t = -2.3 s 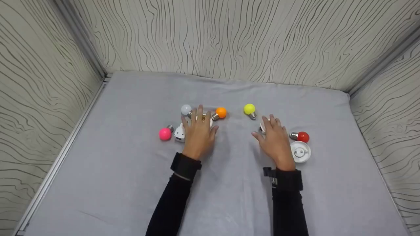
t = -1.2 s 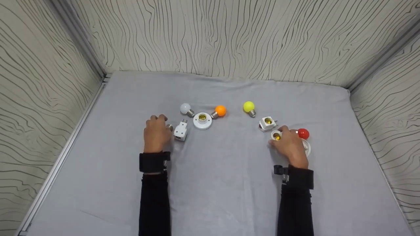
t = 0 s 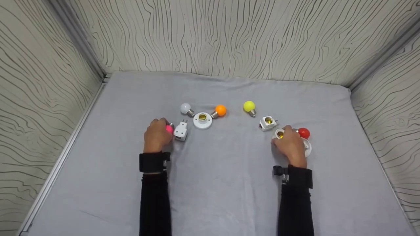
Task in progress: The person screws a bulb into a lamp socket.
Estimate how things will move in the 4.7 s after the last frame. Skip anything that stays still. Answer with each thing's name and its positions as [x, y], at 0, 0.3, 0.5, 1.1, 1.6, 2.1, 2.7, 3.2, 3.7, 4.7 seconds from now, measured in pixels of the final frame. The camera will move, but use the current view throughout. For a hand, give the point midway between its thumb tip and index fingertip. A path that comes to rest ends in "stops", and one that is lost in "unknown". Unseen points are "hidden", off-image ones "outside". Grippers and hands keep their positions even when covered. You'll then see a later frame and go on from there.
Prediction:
pink light bulb: [169, 129] [171, 124] [173, 119] [191, 110] [194, 110] [205, 112] [222, 120] [229, 124] stops
white cylindrical plug-in lamp socket: [280, 135] [284, 132] [287, 129] [293, 117] [289, 114] [283, 113] [259, 120] [248, 124] stops
left hand: [176, 132] [177, 128] [181, 123] [199, 114] [201, 115] [211, 118] [227, 125] [235, 128] stops
right hand: [284, 140] [288, 137] [290, 133] [297, 123] [297, 122] [289, 122] [267, 126] [254, 129] [250, 131] [250, 131]

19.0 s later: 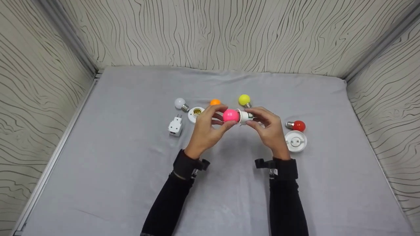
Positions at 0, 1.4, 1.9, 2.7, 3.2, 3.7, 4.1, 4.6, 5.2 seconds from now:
pink light bulb: [231, 116] [230, 117] [231, 117] [234, 122] [243, 129] [256, 133] [260, 137] stops
white cylindrical plug-in lamp socket: [245, 117] [245, 118] [245, 119] [244, 128] [249, 134] [257, 140] [258, 145] stops
left hand: [237, 121] [237, 123] [237, 124] [242, 127] [249, 132] [257, 140] [261, 148] stops
right hand: [250, 122] [251, 123] [250, 125] [246, 133] [250, 141] [259, 145] [261, 150] [261, 150] [265, 149]

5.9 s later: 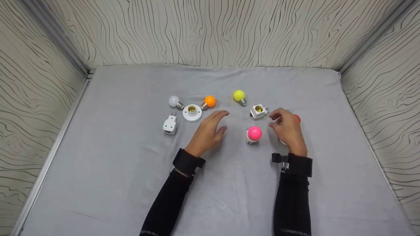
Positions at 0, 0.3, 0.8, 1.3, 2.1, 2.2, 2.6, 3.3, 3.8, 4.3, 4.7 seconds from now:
red light bulb: [297, 119] [297, 119] [297, 119] [291, 118] [293, 115] [293, 112] [286, 102] [253, 106] [239, 111] [235, 112] [231, 113]
white boxy plug-in socket adapter: [170, 125] [170, 125] hidden hidden [178, 115] [180, 112] [190, 107] [209, 109] [218, 114] stops
left hand: [232, 125] [213, 117] [187, 119] [181, 128] [183, 121] [186, 117] [193, 109] [209, 110] [220, 115] stops
right hand: [275, 127] [288, 119] [297, 119] [297, 121] [299, 116] [299, 113] [292, 105] [260, 113] [247, 118] [241, 120] [239, 120]

